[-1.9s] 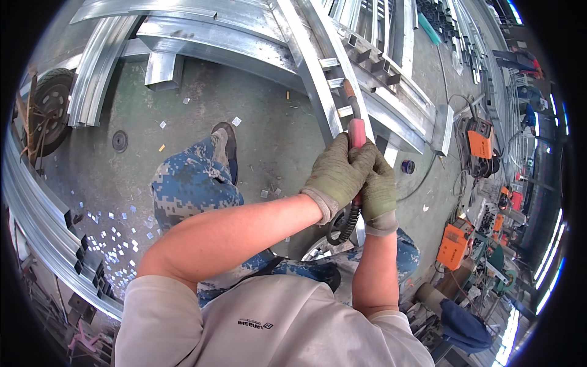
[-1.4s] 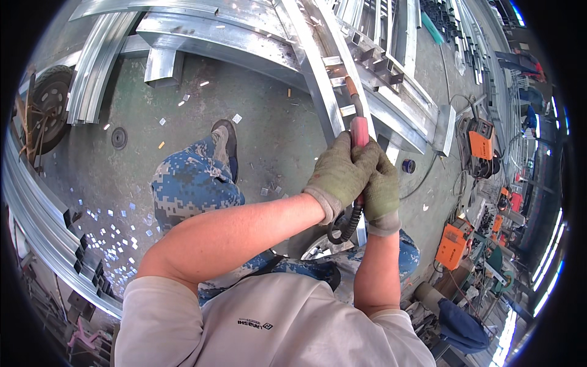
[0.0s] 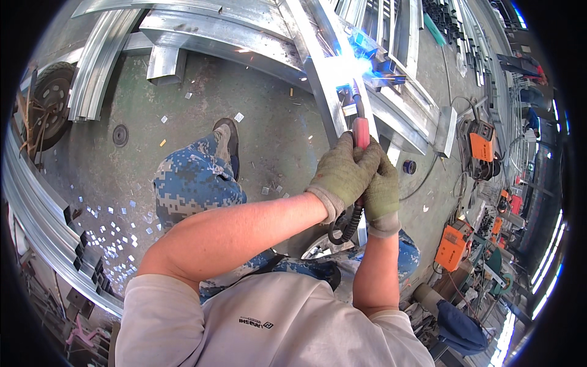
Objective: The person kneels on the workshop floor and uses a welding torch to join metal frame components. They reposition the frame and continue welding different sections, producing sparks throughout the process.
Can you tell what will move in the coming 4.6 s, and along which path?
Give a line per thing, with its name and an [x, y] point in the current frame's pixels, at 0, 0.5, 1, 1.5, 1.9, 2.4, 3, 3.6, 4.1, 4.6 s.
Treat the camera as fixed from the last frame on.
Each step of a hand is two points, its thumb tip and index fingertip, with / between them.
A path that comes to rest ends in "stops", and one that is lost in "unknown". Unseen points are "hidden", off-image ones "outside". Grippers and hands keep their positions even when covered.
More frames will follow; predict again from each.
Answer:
red-handled welding torch: [361, 132] [361, 134] [361, 135] [359, 135] [359, 136] [365, 137] [372, 130] [357, 110] stops
left hand: [375, 148]/[360, 149] [376, 148]/[361, 149] [377, 151]/[362, 150] [373, 152]/[358, 150] [373, 152]/[359, 152] [378, 154]/[364, 153] [386, 149]/[366, 142] [371, 130]/[363, 135] stops
right hand: [355, 155]/[358, 139] [355, 155]/[359, 139] [355, 157]/[361, 139] [353, 153]/[359, 139] [355, 154]/[359, 141] [357, 157]/[364, 141] [363, 153]/[368, 136] [352, 123]/[357, 113] stops

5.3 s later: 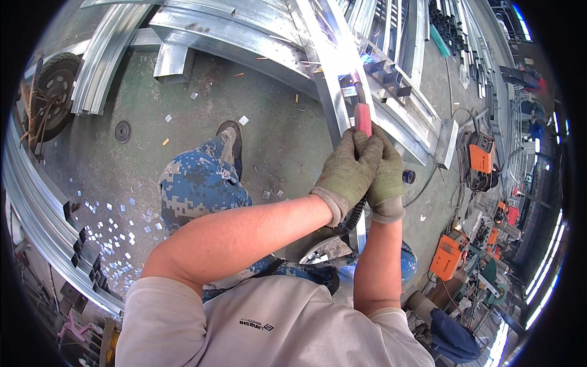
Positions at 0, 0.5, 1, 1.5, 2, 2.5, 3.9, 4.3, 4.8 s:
red-handled welding torch: [363, 120] [363, 121] [362, 122] [362, 123] [366, 122] [363, 119] [397, 171] [407, 207] [401, 218]
left hand: [375, 142]/[368, 144] [376, 142]/[370, 144] [375, 144]/[369, 146] [373, 143]/[368, 146] [379, 145]/[370, 145] [377, 141]/[367, 141] [387, 177]/[382, 179] [354, 173]/[340, 179] [331, 175]/[316, 174]
right hand: [358, 134]/[365, 123] [358, 136]/[364, 124] [357, 136]/[365, 124] [355, 136]/[362, 125] [360, 136]/[365, 124] [357, 132]/[362, 122] [390, 180]/[388, 164] [397, 217]/[396, 202] [399, 222]/[396, 209]

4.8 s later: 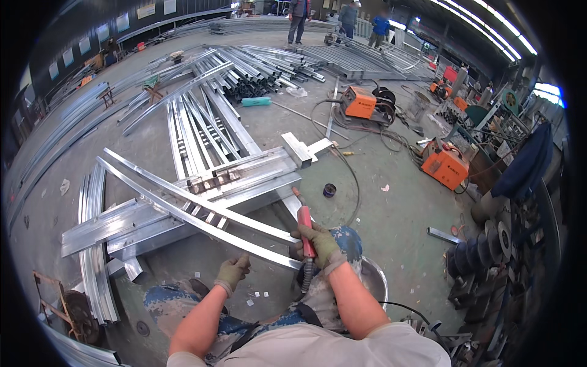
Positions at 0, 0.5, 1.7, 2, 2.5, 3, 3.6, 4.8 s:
red-handled welding torch: [305, 222] [301, 220] [296, 213] [289, 219] [279, 234] [269, 245] stops
curved metal frame with short rungs: [197, 210] [197, 208] [196, 211] [194, 213] [190, 216] [185, 219] [184, 220] [187, 216]
left hand: [247, 254]/[248, 262] [249, 247]/[249, 254] [249, 244]/[252, 247] [243, 248]/[247, 251] [232, 257]/[234, 259] [223, 260]/[226, 262] [223, 258]/[231, 262] [232, 259]/[225, 257]
right hand: [301, 226]/[300, 223] [296, 224]/[293, 220] [287, 218]/[288, 219] [281, 228]/[282, 225] [271, 244]/[272, 243] [260, 255]/[263, 254] [263, 256]/[267, 256] [265, 257]/[265, 257]

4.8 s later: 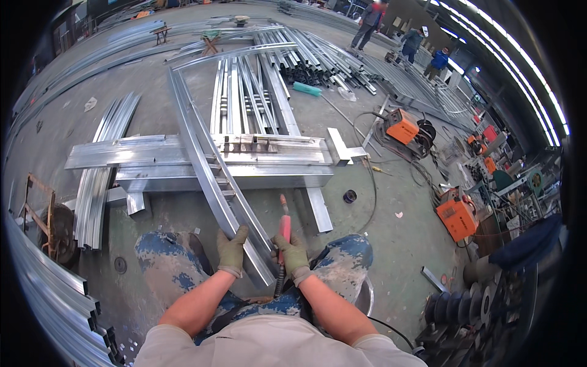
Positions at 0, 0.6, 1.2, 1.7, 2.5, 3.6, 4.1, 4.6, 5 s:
red-handled welding torch: [284, 229] [272, 234] [276, 243] [257, 245] [275, 244] [315, 242] [298, 248] [288, 255] [293, 251]
curved metal frame with short rungs: [216, 169] [219, 169] [222, 164] [221, 171] [225, 170] [233, 164] [230, 163] [221, 171] [214, 172]
left hand: [244, 226]/[236, 222] [242, 218]/[229, 217] [246, 219]/[234, 208] [215, 219]/[208, 214] [230, 234]/[234, 226] [264, 226]/[256, 227] [257, 226]/[251, 227] [251, 232]/[248, 228] [247, 234]/[241, 233]
right hand: [276, 236]/[275, 236] [262, 246]/[269, 230] [260, 261]/[269, 239] [247, 260]/[253, 239] [260, 255]/[263, 243] [301, 251]/[304, 244] [285, 261]/[291, 248] [276, 267]/[288, 243] [281, 262]/[287, 247]

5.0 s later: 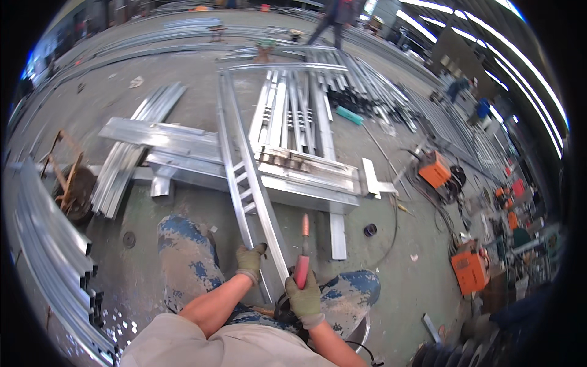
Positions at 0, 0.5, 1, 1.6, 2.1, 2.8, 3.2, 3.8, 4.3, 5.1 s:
red-handled welding torch: [301, 271] [303, 263] [314, 260] [404, 205] [346, 136] [290, 184] [279, 188] [275, 189] [270, 187] [269, 186]
left hand: [261, 245]/[255, 242] [263, 245]/[252, 243] [259, 240]/[250, 241] [261, 234]/[252, 235] [255, 229]/[245, 229] [282, 187]/[285, 194] [275, 190]/[279, 196] [275, 190]/[276, 190] [273, 191]/[272, 190] [270, 189]/[272, 188]
right hand: [287, 279]/[296, 266] [289, 271]/[293, 267] [301, 264]/[303, 259] [397, 205]/[393, 193] [339, 148]/[336, 135] [290, 182]/[286, 190] [278, 186]/[275, 195] [275, 188]/[272, 196] [271, 187]/[267, 194] [270, 187]/[266, 194]

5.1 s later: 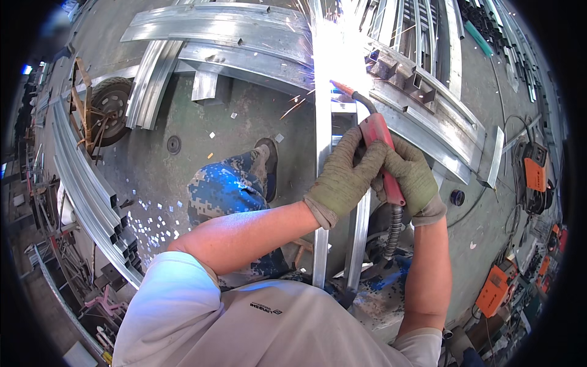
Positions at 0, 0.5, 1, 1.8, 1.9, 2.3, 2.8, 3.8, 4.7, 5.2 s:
red-handled welding torch: [378, 136] [379, 138] [380, 139] [380, 139] [380, 139] [381, 140] [383, 139] [383, 139] [385, 163] [383, 161]
left hand: [379, 145]/[380, 136] [382, 150]/[383, 138] [383, 149]/[383, 139] [385, 151]/[385, 141] [385, 150]/[385, 142] [386, 150]/[386, 143] [387, 151]/[388, 144] [388, 150]/[388, 144] [385, 173]/[389, 165] [385, 172]/[388, 167]
right hand: [380, 145]/[368, 143] [381, 148]/[370, 147] [381, 148]/[370, 148] [384, 150]/[373, 147] [384, 150]/[373, 147] [385, 150]/[375, 148] [388, 150]/[378, 147] [389, 150]/[378, 147] [384, 176]/[376, 168] [382, 175]/[375, 168]

